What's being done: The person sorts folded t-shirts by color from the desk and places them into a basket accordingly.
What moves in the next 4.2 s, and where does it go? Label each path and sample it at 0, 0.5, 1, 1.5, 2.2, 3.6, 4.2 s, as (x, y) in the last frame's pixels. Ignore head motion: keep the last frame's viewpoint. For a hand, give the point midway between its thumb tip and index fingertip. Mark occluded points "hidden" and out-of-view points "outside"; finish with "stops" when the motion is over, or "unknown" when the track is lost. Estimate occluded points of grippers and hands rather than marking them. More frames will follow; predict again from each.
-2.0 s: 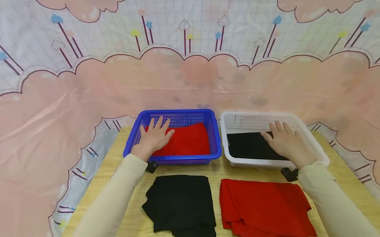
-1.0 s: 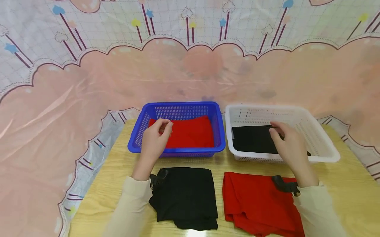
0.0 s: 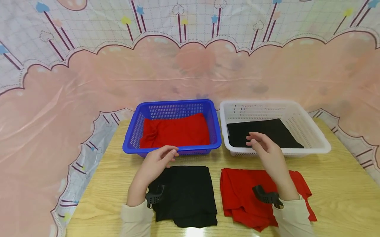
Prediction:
folded black t-shirt: (185, 195) (185, 195) (185, 195) (185, 195) (185, 190) (184, 191) (185, 187)
left hand: (174, 151) (169, 159) (156, 161) (158, 164) (164, 166) (164, 170) (163, 166)
right hand: (245, 137) (228, 147) (210, 161) (202, 169) (198, 170) (196, 170) (196, 174)

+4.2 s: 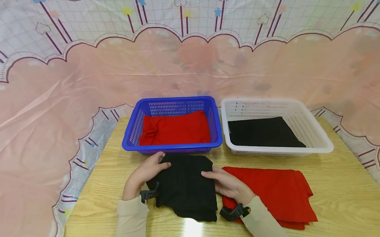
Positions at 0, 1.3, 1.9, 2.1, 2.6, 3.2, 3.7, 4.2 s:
folded black t-shirt: (185, 185) (199, 170) (208, 146) (210, 146) (223, 132) (241, 127) (247, 124) (253, 124)
left hand: (162, 163) (169, 146) (174, 128) (175, 125) (186, 115) (208, 118) (213, 113) (228, 119)
right hand: (196, 172) (212, 157) (229, 140) (231, 138) (244, 125) (266, 117) (267, 120) (268, 122)

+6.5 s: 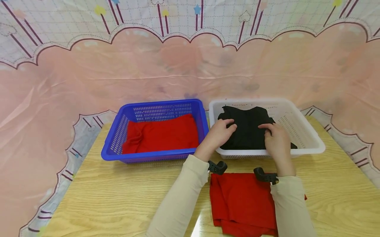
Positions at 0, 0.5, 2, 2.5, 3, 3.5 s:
left hand: (231, 122) (231, 122) (239, 134) (225, 143) (209, 164) (200, 166)
right hand: (260, 127) (262, 125) (259, 121) (259, 128) (276, 153) (280, 166)

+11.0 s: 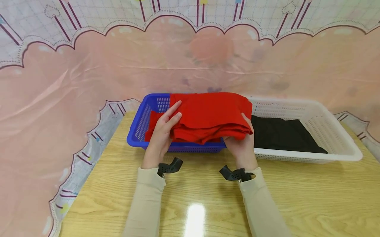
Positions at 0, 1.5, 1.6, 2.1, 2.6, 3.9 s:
folded red t-shirt: (210, 117) (191, 115) (191, 115) (191, 118) (189, 119) hidden
left hand: (176, 107) (157, 104) (157, 104) (163, 107) (165, 108) unknown
right hand: (234, 114) (215, 112) (212, 113) (208, 114) (203, 114) unknown

